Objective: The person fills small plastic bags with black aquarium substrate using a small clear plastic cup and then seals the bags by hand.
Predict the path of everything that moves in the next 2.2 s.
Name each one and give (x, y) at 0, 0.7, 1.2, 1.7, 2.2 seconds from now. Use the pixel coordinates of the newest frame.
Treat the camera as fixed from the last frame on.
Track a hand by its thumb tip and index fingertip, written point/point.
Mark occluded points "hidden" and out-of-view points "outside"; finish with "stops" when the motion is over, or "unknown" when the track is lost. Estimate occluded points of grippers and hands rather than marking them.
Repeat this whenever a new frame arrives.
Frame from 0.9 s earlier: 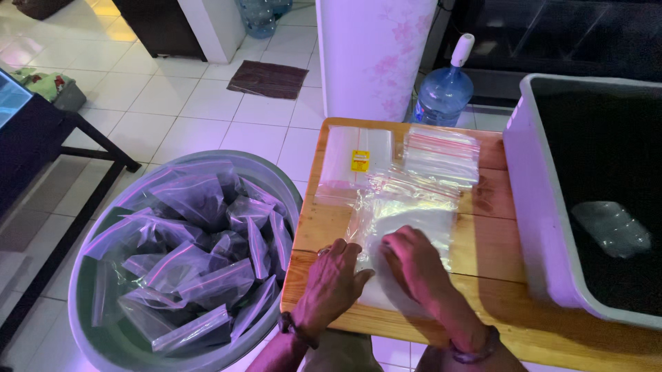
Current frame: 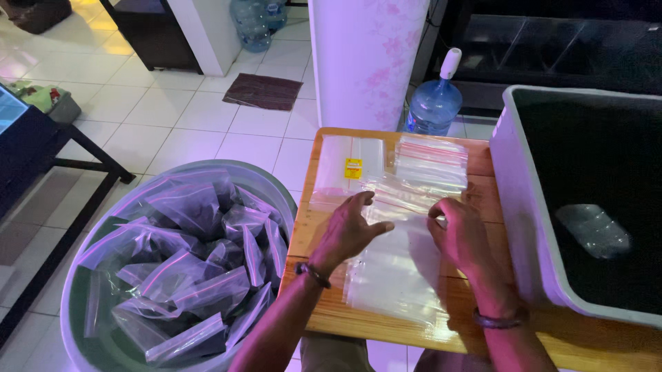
clear empty zip bag: (398, 253) (396, 244) (602, 166) (613, 168) (617, 179)
left hand: (392, 234)/(372, 202) (399, 202)/(388, 176) (514, 185)/(514, 176) outside/(648, 169) (635, 179)/(617, 168)
right hand: (427, 226)/(432, 220) (434, 230)/(429, 233) outside (642, 194)/(642, 190) (636, 198)/(635, 190)

